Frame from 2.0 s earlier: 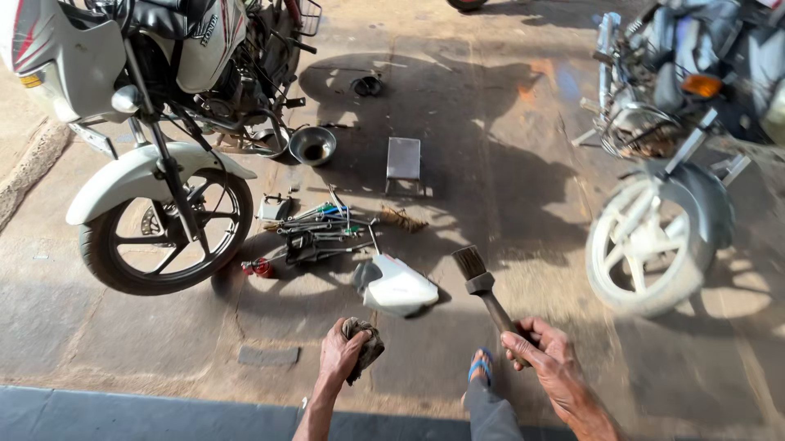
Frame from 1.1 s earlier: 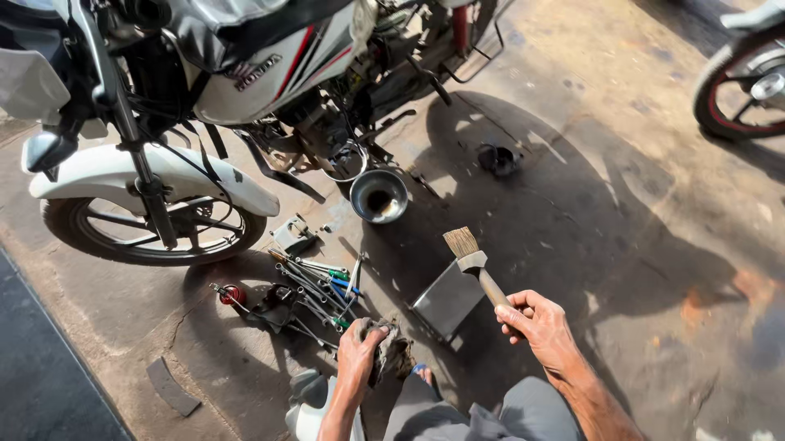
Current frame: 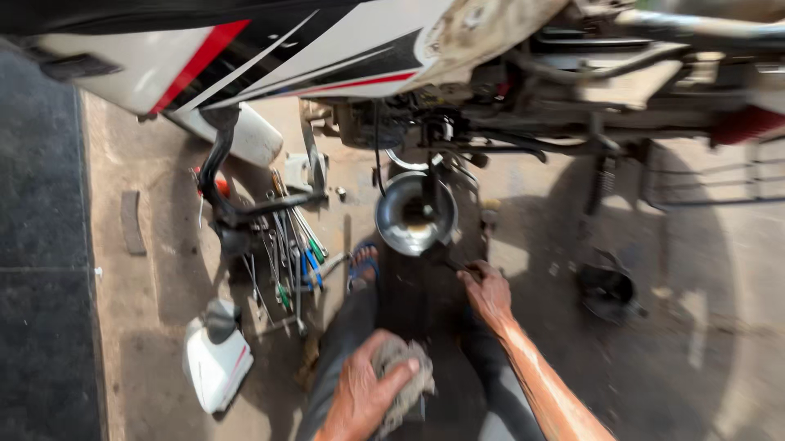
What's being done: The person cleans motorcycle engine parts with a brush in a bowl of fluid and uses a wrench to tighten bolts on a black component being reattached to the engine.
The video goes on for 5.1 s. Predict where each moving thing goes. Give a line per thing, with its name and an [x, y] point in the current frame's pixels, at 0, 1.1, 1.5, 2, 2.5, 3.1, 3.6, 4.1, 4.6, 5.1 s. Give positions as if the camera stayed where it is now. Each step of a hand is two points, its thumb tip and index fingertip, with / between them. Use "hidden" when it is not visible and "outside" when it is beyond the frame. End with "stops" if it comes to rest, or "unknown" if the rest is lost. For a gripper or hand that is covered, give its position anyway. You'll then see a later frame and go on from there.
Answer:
dark-bristled wooden paintbrush: [459, 268] [406, 242] [415, 229] [414, 230] [420, 228] [431, 207] [423, 178] [416, 209] [410, 240] [391, 234]
dirty crumpled rag: [404, 380] [352, 363] hidden hidden hidden hidden hidden hidden hidden hidden
round steel bowl with sloping sides: [416, 214] [416, 214] [416, 214] [416, 214] [416, 214] [416, 214] [388, 237] [394, 236] stops
small metal bolt: [341, 192] [341, 192] [341, 192] [341, 192] [343, 208] hidden hidden [335, 242] stops
left hand: [412, 363]/[399, 351] [362, 363]/[351, 343] [317, 434]/[314, 407] [319, 231]/[320, 226] [347, 206]/[346, 204] [363, 209]/[360, 214] [357, 229]/[359, 227] [344, 210]/[342, 218] [363, 225]/[362, 228] [360, 239]/[364, 228]
right hand: [461, 273]/[468, 267] [406, 234]/[407, 229] [413, 217]/[420, 217] [419, 223]/[423, 223] [420, 226]/[420, 226] [443, 209]/[441, 210] [432, 174]/[430, 176] [430, 209]/[426, 212] [401, 247]/[403, 241] [390, 247]/[396, 244]

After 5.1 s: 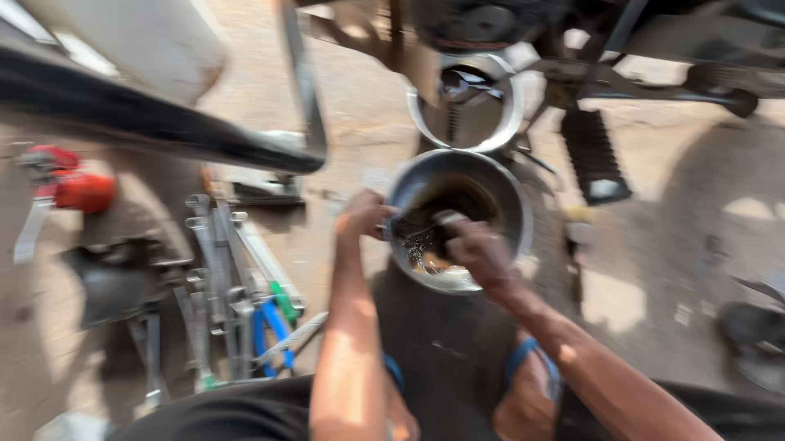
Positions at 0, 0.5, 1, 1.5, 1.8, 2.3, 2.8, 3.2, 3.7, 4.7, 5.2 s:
dark-bristled wooden paintbrush: [453, 225] [467, 239] [494, 221] [492, 221] [490, 222] [488, 222] [471, 239] [479, 170] [475, 205] [469, 227] [498, 227]
square metal engine cover with black interior: [260, 178] [286, 153] [293, 133] [477, 238] [494, 260] [444, 196] [444, 226] [446, 222] [439, 220] [449, 212] [467, 215]
left hand: [395, 232]/[401, 216] [300, 165]/[279, 165] [262, 143]/[269, 150] [389, 225]/[411, 227] [409, 203]/[402, 195] [362, 172]/[363, 169] [411, 193]/[402, 203] [413, 196]/[406, 206] [406, 199]/[402, 206] [404, 215]/[402, 192] [441, 175]/[453, 158]
right hand: [453, 247]/[459, 243] [476, 241]/[474, 235] [494, 214]/[492, 215] [484, 229]/[478, 226] [493, 244]/[491, 225] [487, 214]/[484, 216] [468, 246]/[479, 252] [480, 172]/[474, 180] [469, 193]/[473, 191] [490, 219]/[486, 215] [498, 228]/[499, 228]

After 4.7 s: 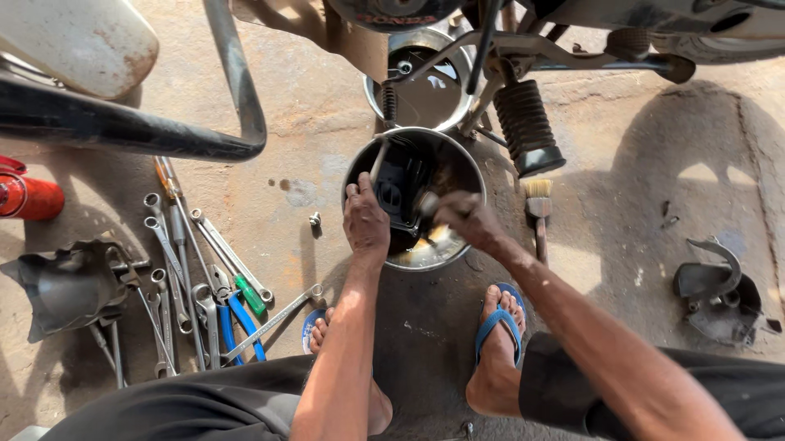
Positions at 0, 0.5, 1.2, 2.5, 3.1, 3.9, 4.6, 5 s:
dark-bristled wooden paintbrush: [433, 205] [462, 201] [454, 195] [465, 206] [438, 219] [425, 196] [407, 203] [442, 206]
square metal engine cover with black interior: [400, 190] [409, 195] [391, 193] [411, 188] [414, 178] [399, 183] [393, 184] [406, 188]
left hand: [367, 199]/[363, 175] [400, 155]/[411, 135] [372, 144]/[367, 130] [372, 157]/[381, 173] [375, 181]/[378, 157] [364, 165]/[365, 160] [359, 182]/[352, 165] [368, 180]/[363, 158]
right hand: [452, 194]/[449, 191] [462, 202]/[464, 203] [456, 214]/[460, 205] [466, 207]/[464, 216] [430, 218]/[426, 214] [428, 186]/[423, 188] [402, 194]/[402, 191] [438, 207]/[437, 207]

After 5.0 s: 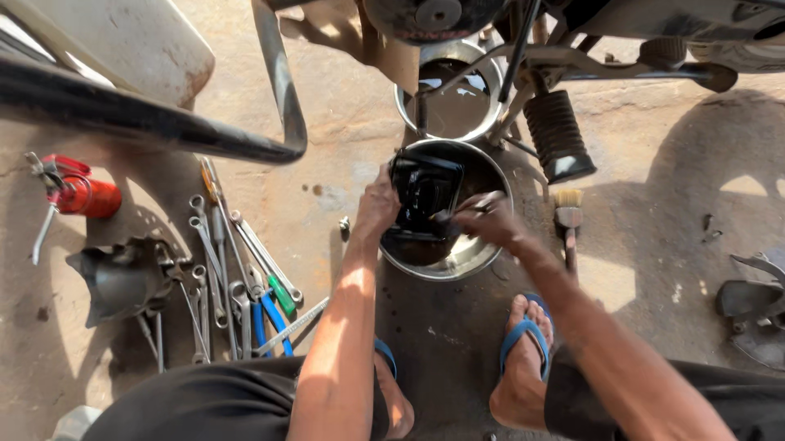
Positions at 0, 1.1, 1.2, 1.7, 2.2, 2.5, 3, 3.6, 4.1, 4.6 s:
dark-bristled wooden paintbrush: [460, 213] [473, 200] [490, 188] [473, 220] [478, 210] [458, 237] [437, 244] [452, 245] [476, 201] [453, 203]
square metal engine cover with black interior: [424, 196] [425, 189] [422, 181] [432, 222] [401, 199] [409, 199] [397, 201] [419, 207] [398, 209] [392, 206]
left hand: [388, 188]/[384, 167] [383, 175]/[388, 153] [387, 170]/[388, 151] [399, 203]/[370, 200] [368, 185]/[383, 191] [378, 183]/[388, 180] [366, 199]/[374, 201] [388, 201]/[396, 195] [369, 193]/[356, 198] [367, 191]/[377, 195]
right hand: [456, 214]/[455, 214] [477, 203]/[474, 203] [502, 184]/[498, 188] [468, 223]/[472, 220] [478, 212]/[476, 207] [454, 248]/[460, 241] [444, 250]/[438, 239] [459, 244]/[452, 247] [477, 203]/[477, 204] [470, 198]/[468, 202]

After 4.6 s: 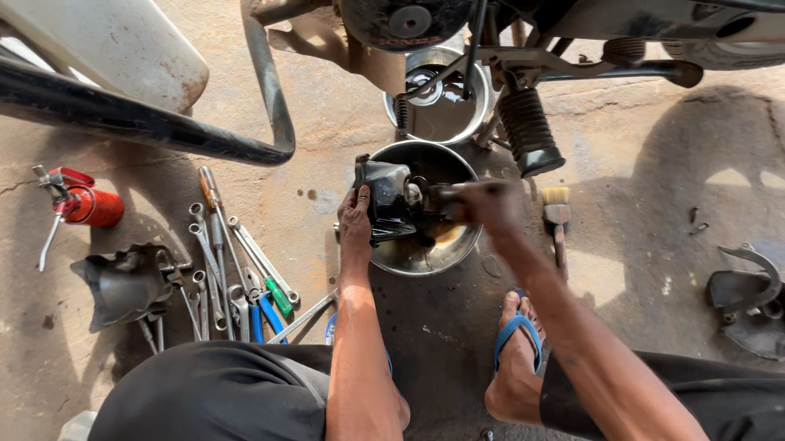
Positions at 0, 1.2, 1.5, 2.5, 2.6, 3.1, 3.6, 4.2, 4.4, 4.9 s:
dark-bristled wooden paintbrush: [448, 196] [451, 209] [434, 200] [409, 191] [407, 193] [437, 176] [472, 164] [433, 172] [436, 214] [434, 225]
square metal engine cover with black interior: [390, 200] [394, 195] [382, 190] [399, 204] [406, 200] [421, 200] [396, 197] [396, 194] [400, 190] [389, 192]
left hand: [365, 185]/[375, 190] [365, 177]/[377, 182] [342, 182]/[355, 177] [352, 182]/[381, 182] [355, 176]/[394, 181] [373, 175]/[393, 178] [389, 181]/[370, 175] [390, 177]/[358, 172] [393, 183]/[362, 170] [376, 172]/[346, 171]
right hand: [464, 190]/[462, 195] [456, 205]/[458, 219] [446, 209]/[444, 202] [409, 191]/[408, 199] [414, 187]/[413, 193] [443, 174]/[441, 184] [475, 165]/[472, 172] [434, 174]/[437, 190] [426, 212]/[435, 221] [432, 224]/[439, 225]

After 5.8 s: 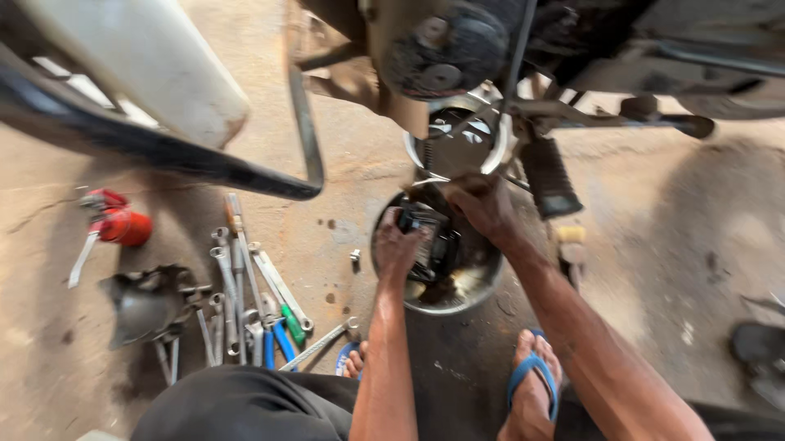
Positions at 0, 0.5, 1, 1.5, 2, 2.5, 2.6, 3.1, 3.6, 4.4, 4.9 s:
dark-bristled wooden paintbrush: [444, 190] [441, 191] [478, 203] [500, 215] [463, 258] [460, 203] [468, 204] [497, 186] [483, 216] [486, 221] [480, 242]
square metal engine cover with black interior: [426, 241] [429, 239] [427, 238] [422, 238] [429, 227] [424, 229] [426, 227] [432, 225] [425, 229] [419, 241] [416, 248]
left hand: [423, 230]/[399, 205] [428, 227]/[401, 205] [425, 233]/[401, 210] [425, 225]/[402, 206] [426, 214]/[401, 194] [421, 217]/[401, 193] [418, 213]/[404, 187] [427, 211]/[414, 197] [418, 212]/[410, 201] [393, 222]/[388, 217] [389, 224]/[383, 218]
right hand: [448, 193]/[444, 193] [455, 182]/[451, 191] [473, 203]/[473, 208] [498, 215]/[496, 225] [469, 269]/[464, 245] [489, 194]/[484, 196] [492, 200]/[488, 200] [520, 185]/[512, 191] [490, 209]/[487, 214] [496, 220]/[496, 227] [489, 241]/[488, 246]

